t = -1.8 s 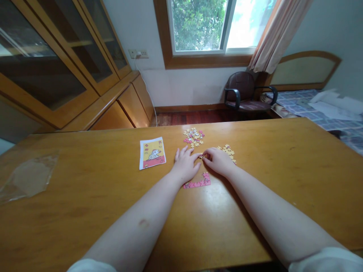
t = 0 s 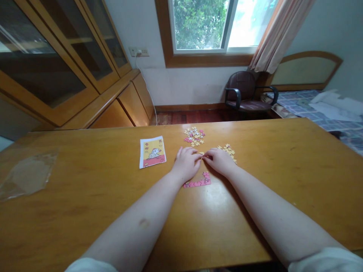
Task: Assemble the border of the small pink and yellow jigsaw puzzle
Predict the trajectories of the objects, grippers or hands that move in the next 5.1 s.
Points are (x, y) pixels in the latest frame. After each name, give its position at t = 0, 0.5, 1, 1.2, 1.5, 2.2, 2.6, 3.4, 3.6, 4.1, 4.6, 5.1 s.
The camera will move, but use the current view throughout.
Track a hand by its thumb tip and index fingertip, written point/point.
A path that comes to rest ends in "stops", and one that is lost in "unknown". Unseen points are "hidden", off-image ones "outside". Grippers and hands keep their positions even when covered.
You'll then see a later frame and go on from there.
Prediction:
left hand: (200, 160)/(203, 157) (178, 151)/(184, 147) (182, 156)/(186, 150) (182, 156)/(186, 149) (183, 155)/(186, 150) (183, 156)/(186, 149) (188, 155)/(193, 152) (193, 156)/(197, 155) stops
right hand: (204, 157)/(204, 158) (204, 157)/(203, 153) (203, 156)/(202, 153) (203, 156)/(203, 153) (203, 155)/(203, 153) (204, 155)/(203, 152) (216, 146)/(213, 146) (236, 150)/(234, 150) (235, 151)/(232, 150) (232, 149)/(228, 149) (230, 159)/(227, 159) (235, 154)/(230, 154)

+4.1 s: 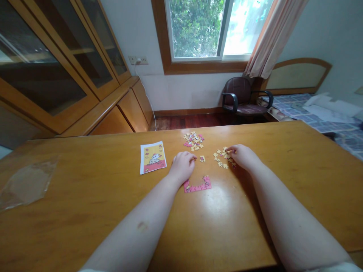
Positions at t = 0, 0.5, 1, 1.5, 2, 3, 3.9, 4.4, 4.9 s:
right hand: (230, 153)/(227, 152) (229, 162)/(226, 163) (234, 158)/(229, 157) (232, 159)/(229, 158) (233, 166)/(231, 164) (232, 171)/(229, 167) (232, 171)/(229, 168) (232, 171)/(230, 168) (230, 170)/(227, 165)

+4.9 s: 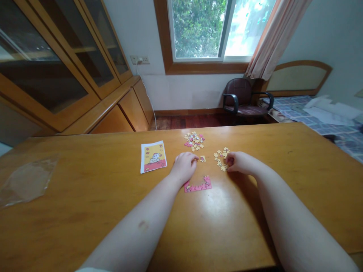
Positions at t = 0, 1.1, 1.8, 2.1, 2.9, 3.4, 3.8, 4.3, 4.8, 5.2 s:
yellow puzzle edge piece: (227, 166) (205, 161) stops
left hand: (195, 161)/(199, 161) (203, 162)/(203, 163) (201, 161)/(201, 165) (199, 160)/(200, 161) (199, 164)/(203, 160) stops
right hand: (230, 171)/(227, 166) (207, 161)/(205, 160) (206, 164)/(203, 161) (208, 163)/(205, 161) (207, 164)/(205, 162) (207, 164)/(205, 161) (207, 165)/(204, 162) (207, 164)/(205, 163) (210, 162)/(205, 161) (213, 159)/(208, 159)

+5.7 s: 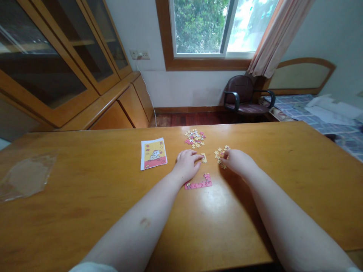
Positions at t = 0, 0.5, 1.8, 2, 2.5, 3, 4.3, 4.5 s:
yellow puzzle edge piece: hidden hidden (220, 158) (219, 158) (215, 160) (216, 160) (207, 166) (205, 165)
left hand: (200, 162)/(203, 158) (200, 162)/(202, 158) (199, 161)/(202, 158) (199, 161)/(202, 158) (199, 161)/(202, 158) (199, 161)/(201, 158) (203, 164)/(204, 165) (204, 167)/(204, 168)
right hand: (222, 160)/(225, 162) (222, 164)/(219, 163) (222, 163)/(222, 162) (222, 159)/(223, 159) (218, 158)/(218, 159) (219, 160)/(216, 160) (212, 168)/(209, 167) (207, 167)/(207, 167)

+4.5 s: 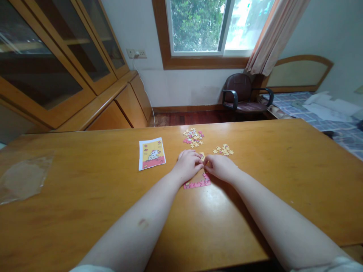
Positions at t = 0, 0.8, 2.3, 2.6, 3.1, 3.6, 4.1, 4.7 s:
left hand: (203, 166)/(203, 167) (201, 160)/(202, 162) (195, 159)/(201, 158) (180, 150)/(186, 145) (183, 148)/(187, 145) (198, 160)/(203, 160) stops
right hand: (206, 166)/(206, 166) (208, 164)/(206, 161) (208, 161)/(207, 161) (204, 161)/(203, 155) (205, 162)/(202, 154) (212, 151)/(209, 149) (235, 157)/(237, 159) (234, 153)/(231, 151)

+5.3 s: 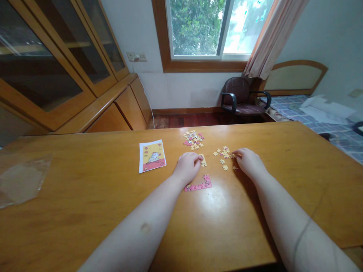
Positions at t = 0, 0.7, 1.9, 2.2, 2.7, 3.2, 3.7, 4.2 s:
yellow puzzle piece: (233, 156) (232, 157) (219, 163) (210, 170) (205, 172) stops
left hand: (199, 161)/(203, 161) (198, 161)/(203, 161) (200, 162)/(204, 162) (206, 173)/(210, 158) (207, 180)/(210, 155) (209, 180)/(201, 151) stops
right hand: (237, 155)/(232, 156) (235, 157)/(232, 157) (220, 163)/(217, 162) (213, 169)/(210, 169) (209, 171)/(204, 171) stops

